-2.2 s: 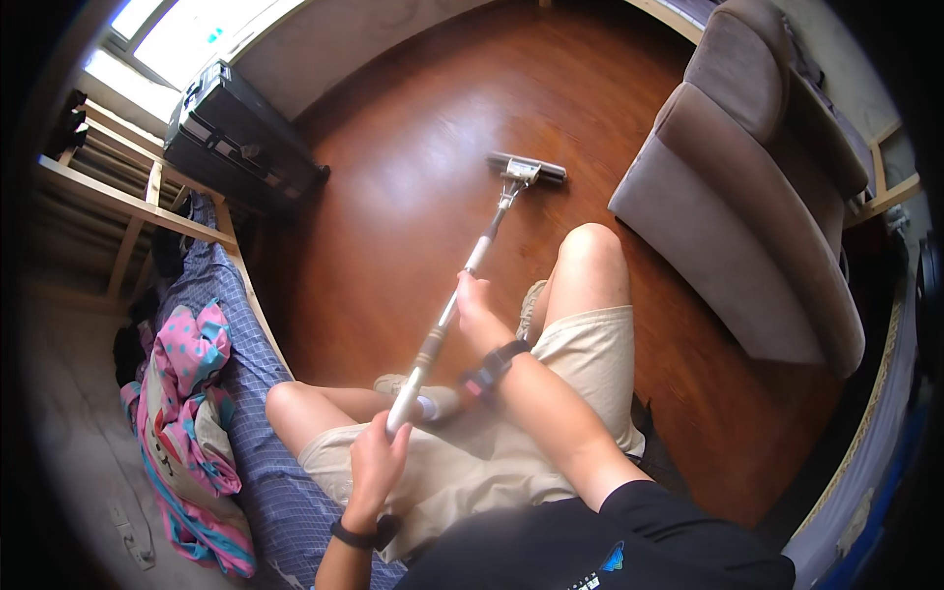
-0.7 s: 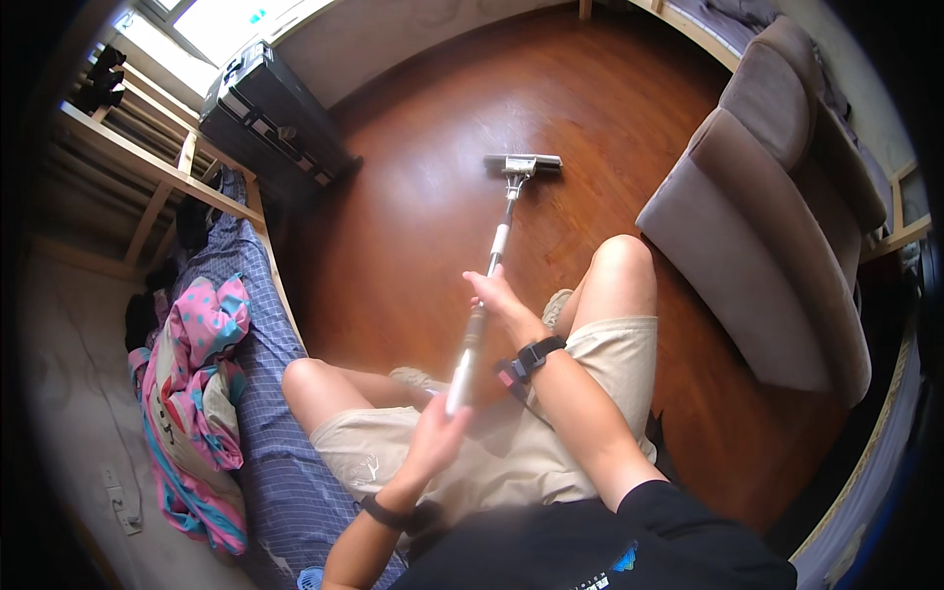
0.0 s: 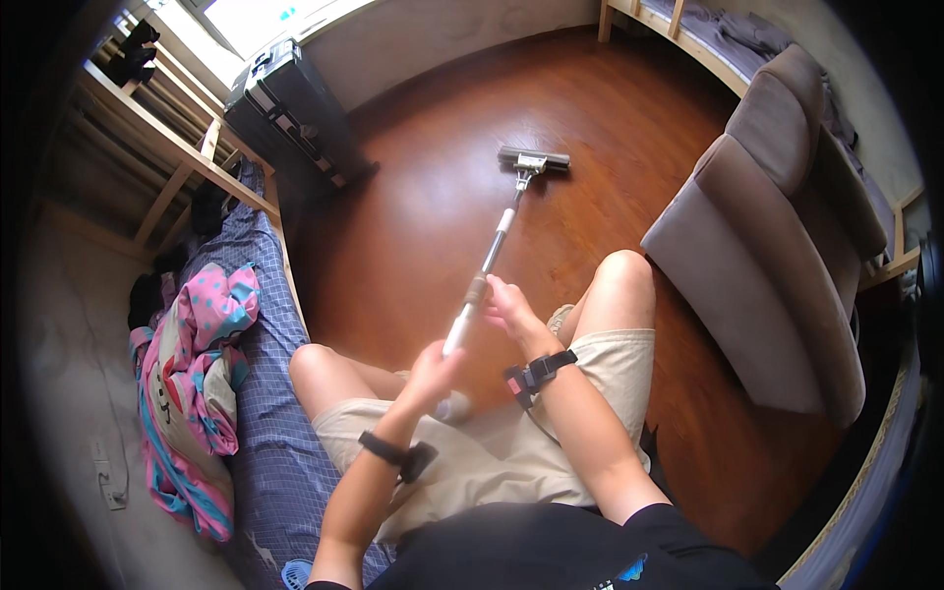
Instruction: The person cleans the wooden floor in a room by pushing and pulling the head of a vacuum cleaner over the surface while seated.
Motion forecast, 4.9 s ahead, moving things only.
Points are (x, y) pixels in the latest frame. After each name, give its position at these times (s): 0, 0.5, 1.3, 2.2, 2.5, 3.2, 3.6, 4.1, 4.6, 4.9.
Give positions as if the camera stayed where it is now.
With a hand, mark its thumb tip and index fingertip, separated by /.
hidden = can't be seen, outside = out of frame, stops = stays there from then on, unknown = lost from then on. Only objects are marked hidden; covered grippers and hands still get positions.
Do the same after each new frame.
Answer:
silver and white long-handled sponge mop: (503, 227) (466, 305) (472, 198) (437, 284) (441, 225) (441, 226) (442, 243) (387, 151) (432, 204) (469, 266)
left hand: (462, 346)/(458, 355) (430, 487)/(428, 473) (458, 292)/(457, 306) (451, 442)/(445, 423) (466, 326)/(466, 325) (446, 330)/(449, 330) (446, 318)/(443, 326) (438, 322)/(434, 329) (432, 324)/(430, 332) (446, 326)/(447, 333)
right hand: (489, 267)/(487, 283) (440, 332)/(451, 342) (490, 272)/(490, 282) (430, 305)/(438, 316) (457, 298)/(450, 312) (489, 335)/(494, 340) (513, 369)/(526, 370) (428, 174)/(435, 178) (518, 277)/(535, 285) (574, 413)/(587, 405)

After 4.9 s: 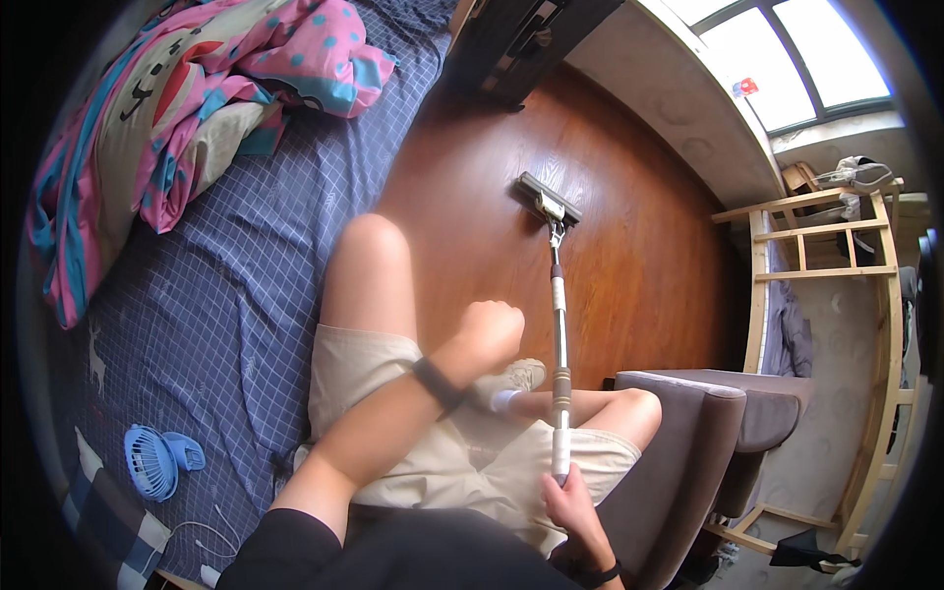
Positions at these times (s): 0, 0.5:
silver and white long-handled sponge mop: (559, 298) (581, 199)
right hand: (545, 471)/(552, 470) (576, 292)/(582, 311)

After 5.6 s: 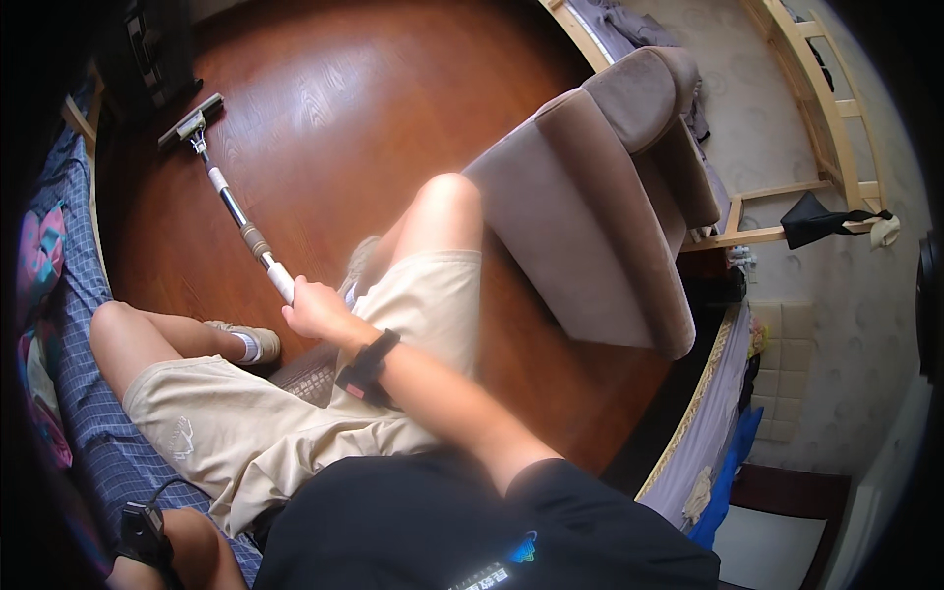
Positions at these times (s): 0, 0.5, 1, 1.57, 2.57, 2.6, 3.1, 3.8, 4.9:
silver and white long-handled sponge mop: (221, 184) (221, 180) (177, 204) (208, 188) (208, 188) (208, 189) (209, 188) (204, 199) (181, 179)
right hand: (287, 308)/(302, 294) (286, 306)/(301, 294) (281, 308)/(295, 299) (289, 303)/(309, 291) (292, 304)/(309, 292) (293, 305)/(309, 292) (293, 305)/(311, 293) (314, 316)/(336, 304) (273, 256)/(294, 255)

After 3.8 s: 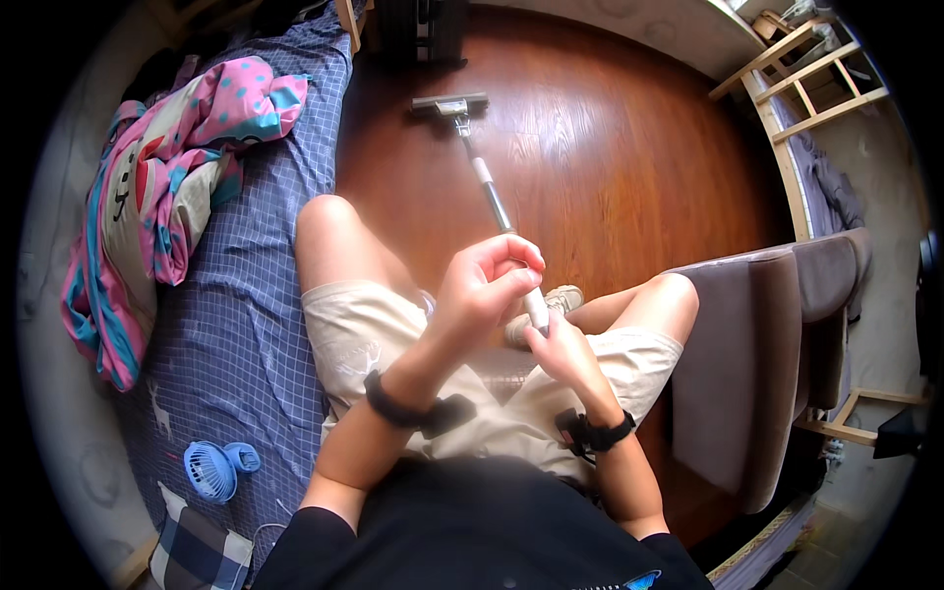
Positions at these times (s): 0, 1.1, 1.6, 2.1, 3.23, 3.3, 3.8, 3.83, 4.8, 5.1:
silver and white long-handled sponge mop: (484, 177) (459, 143) (467, 203) (479, 240) (483, 256) (481, 254) (406, 161) (402, 155) (509, 253) (479, 183)
left hand: (536, 266)/(537, 259) (519, 236)/(513, 237) (496, 230)/(482, 242) (511, 253)/(515, 262) (503, 245)/(507, 257) (507, 246)/(512, 257) (463, 213)/(477, 225) (460, 213)/(475, 225) (558, 290)/(557, 306) (524, 242)/(518, 257)
right hand: (533, 331)/(549, 331) (517, 261)/(530, 270) (548, 370)/(570, 363) (569, 435)/(588, 416) (617, 451)/(634, 425) (627, 443)/(634, 409) (500, 284)/(512, 273) (495, 274)/(508, 264) (598, 444)/(591, 449) (522, 329)/(521, 341)

